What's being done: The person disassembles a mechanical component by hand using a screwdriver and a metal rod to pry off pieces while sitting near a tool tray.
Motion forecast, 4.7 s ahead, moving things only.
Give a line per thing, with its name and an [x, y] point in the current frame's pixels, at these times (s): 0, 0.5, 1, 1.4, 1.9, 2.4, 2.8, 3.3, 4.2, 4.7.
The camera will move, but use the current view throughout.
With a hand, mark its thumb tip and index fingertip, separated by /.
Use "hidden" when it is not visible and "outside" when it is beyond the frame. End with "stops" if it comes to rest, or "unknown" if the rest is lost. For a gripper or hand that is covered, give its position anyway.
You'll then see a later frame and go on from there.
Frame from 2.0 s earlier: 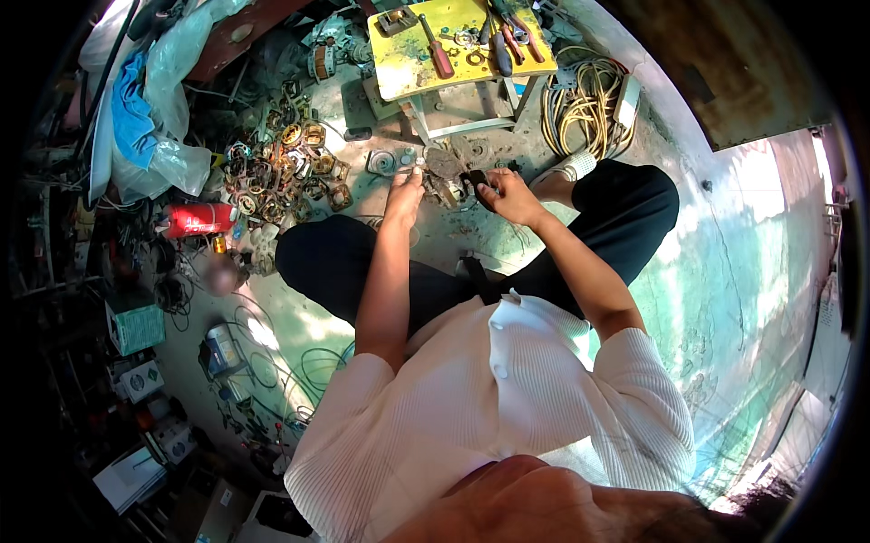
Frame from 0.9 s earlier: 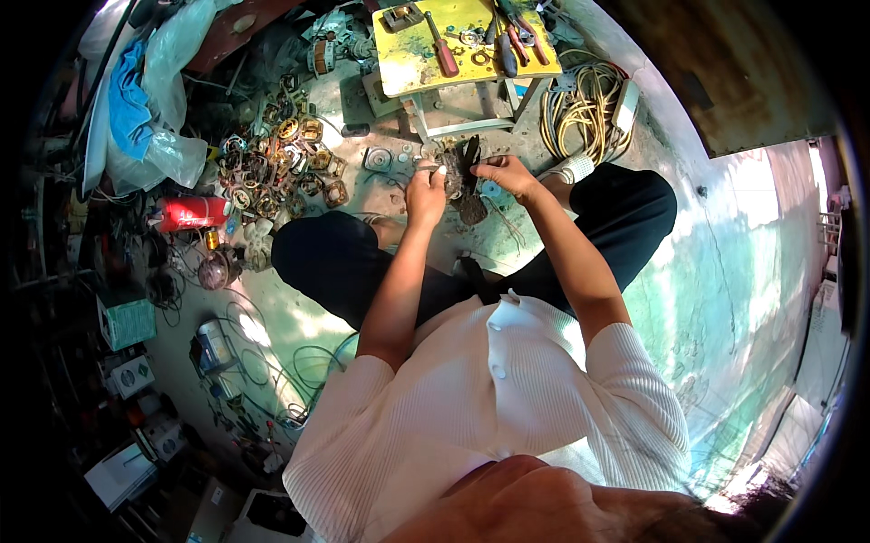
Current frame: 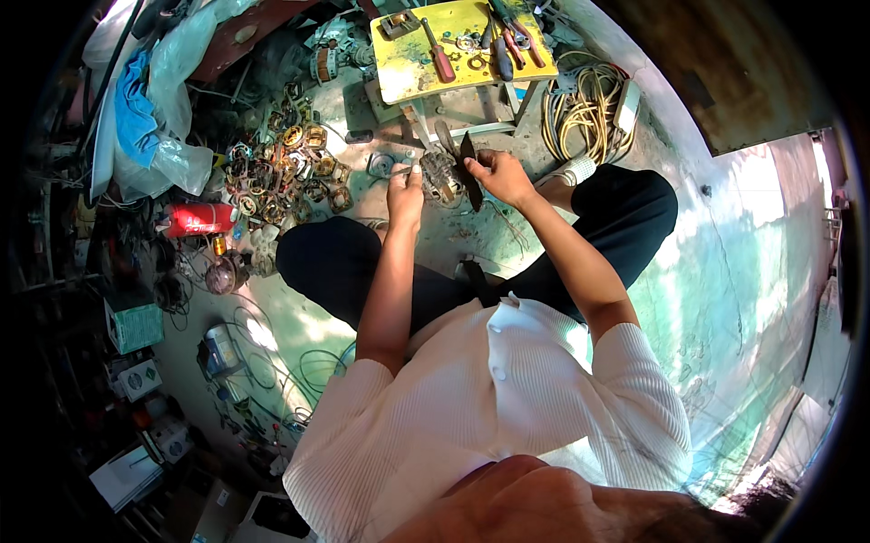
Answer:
dusty round fan motor: [439, 175] [443, 182] [450, 182] [441, 183] [433, 175] [426, 167] [420, 161] [424, 171] stops
dusty black fan blade: [464, 167] [465, 167] [468, 170] [454, 164] [433, 163] [445, 163] stops
left hand: [414, 163]/[418, 162] [418, 163]/[412, 164] [456, 181]/[436, 184] [431, 176]/[441, 174] [400, 179]/[429, 163] [417, 176]/[435, 165] [438, 186]/[437, 171] [436, 180]/[445, 173] stops
right hand: [465, 163]/[479, 172] [466, 159]/[479, 171] [469, 163]/[480, 169] [449, 171]/[476, 152] [499, 155]/[501, 148] [453, 169]/[461, 169] [456, 166]/[465, 171] [463, 165]/[462, 160] stops

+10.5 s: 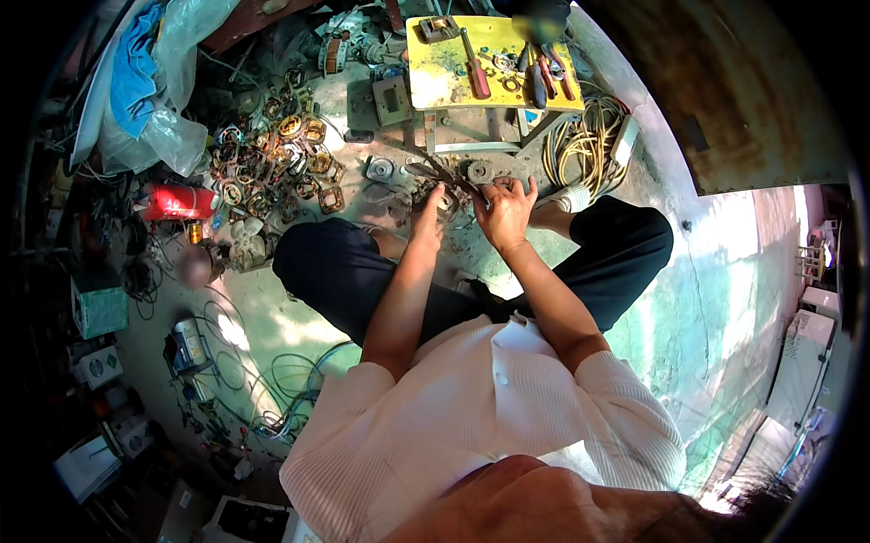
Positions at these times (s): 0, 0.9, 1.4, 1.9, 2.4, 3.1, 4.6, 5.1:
dusty round fan motor: [438, 197] [422, 167] [405, 156] [391, 148] [393, 146] [404, 158] [415, 183] [434, 186]
dusty black fan blade: [443, 171] [491, 183] [506, 226] [472, 241] stops
dark blue-handled screwdriver: [537, 76] [537, 76] [537, 76] [537, 76] [539, 77] [492, 181] [460, 212] [499, 198]
left hand: [436, 184]/[433, 201] [428, 162]/[418, 161] [400, 148]/[397, 147] [381, 138]/[388, 139] [381, 139]/[388, 136] [388, 134]/[394, 161] [405, 158]/[414, 172] [425, 164]/[429, 184]
right hand: [474, 197]/[480, 192] [519, 191]/[519, 199] [516, 223]/[529, 224] [502, 191]/[508, 181] [529, 88]/[555, 81] [500, 200]/[493, 194] [460, 220]/[457, 194] [502, 209]/[509, 185]

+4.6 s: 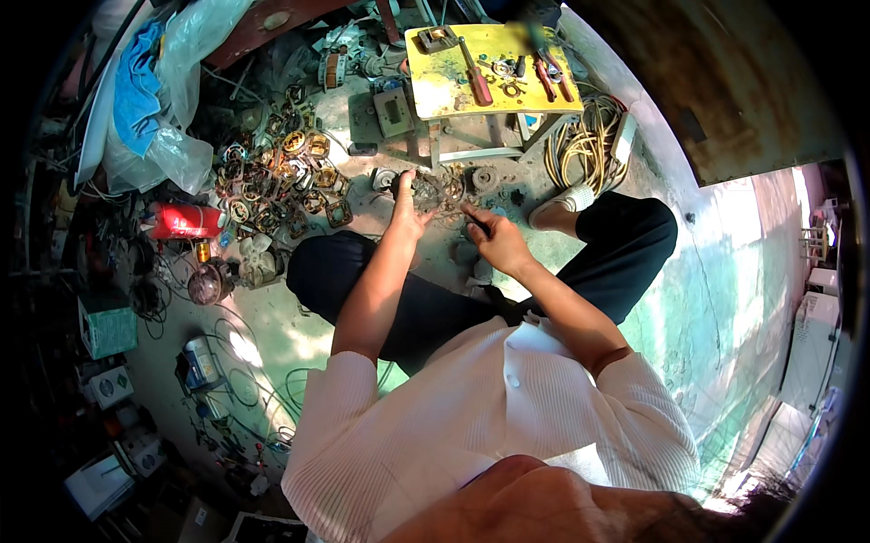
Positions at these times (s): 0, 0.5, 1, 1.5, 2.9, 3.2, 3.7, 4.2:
dusty round fan motor: [423, 191] [442, 194] [423, 158] [418, 156] [446, 145] [469, 156] [480, 178] [474, 185]
dark blue-handled screwdriver: [470, 217] [508, 202] [543, 74] [539, 80] stops
left hand: [412, 168]/[421, 181] [432, 173]/[436, 192] [393, 136]/[422, 142] [391, 140]/[420, 140] [410, 137]/[442, 145] [425, 167]/[431, 164] [415, 161]/[411, 147] [447, 176]/[444, 171]
right hand: [471, 226]/[465, 200] [510, 212]/[516, 189] [540, 87]/[545, 68] [507, 138]/[507, 119] [444, 171]/[469, 133] [471, 166]/[490, 161] [494, 183]/[503, 194] [489, 188]/[500, 196]

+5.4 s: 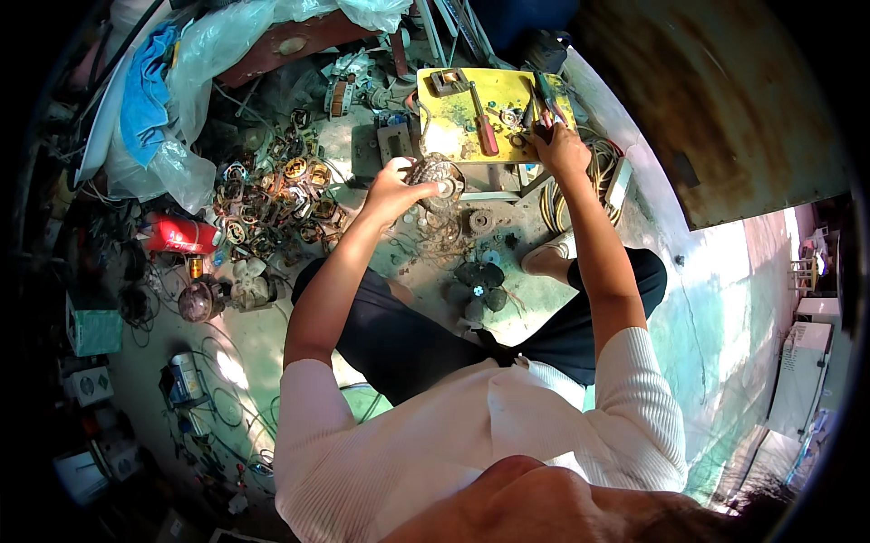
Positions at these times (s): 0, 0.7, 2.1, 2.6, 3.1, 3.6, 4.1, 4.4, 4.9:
dusty round fan motor: [435, 183] [430, 180] [427, 177] [432, 180] [434, 181] [445, 196] [435, 210] [433, 211] [429, 217]
dark blue-handled screwdriver: [540, 125] [511, 183] [491, 183] [501, 188] [500, 167] [476, 175] [514, 201] [513, 208] [497, 234]
left hand: [442, 186]/[417, 164] [435, 185]/[422, 163] [434, 178]/[415, 160] [435, 185]/[416, 164] [436, 184]/[415, 164] [448, 197]/[425, 174] [437, 213]/[415, 184] [438, 218]/[418, 186] [430, 228]/[412, 195]
right hand: [535, 135]/[558, 133] [527, 198]/[520, 180] [501, 199]/[493, 178] [517, 203]/[509, 181] [518, 181]/[505, 163] [494, 188]/[482, 164] [528, 216]/[516, 199] [521, 222]/[509, 209] [508, 248]/[500, 231]

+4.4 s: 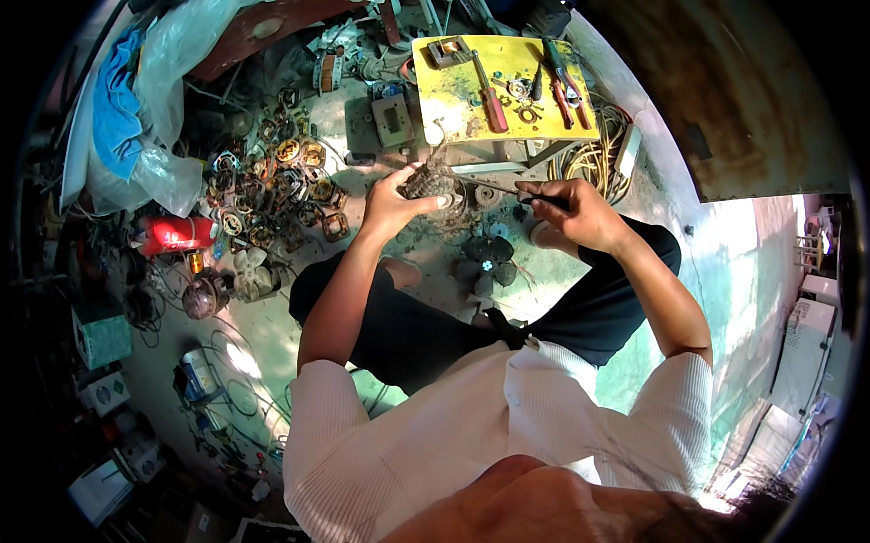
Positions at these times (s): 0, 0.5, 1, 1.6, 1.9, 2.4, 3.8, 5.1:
dusty round fan motor: [435, 193] [430, 199] [441, 206] [434, 200] [436, 199] [434, 198] [436, 202] [446, 207]
dark blue-handled screwdriver: [523, 194] [506, 219] [518, 217] [496, 233] [482, 226] [502, 233] [525, 232] [507, 233]
left hand: [440, 202]/[416, 166] [433, 211]/[410, 175] [447, 217]/[423, 186] [443, 210]/[412, 180] [442, 210]/[411, 181] [442, 211]/[413, 173] [440, 216]/[414, 176] [449, 216]/[429, 188]
right hand: [532, 207]/[518, 192] [518, 232]/[509, 214] [525, 225]/[515, 211] [506, 253]/[494, 228] [493, 248]/[488, 219] [512, 253]/[503, 228] [532, 248]/[523, 225] [517, 242]/[506, 221]

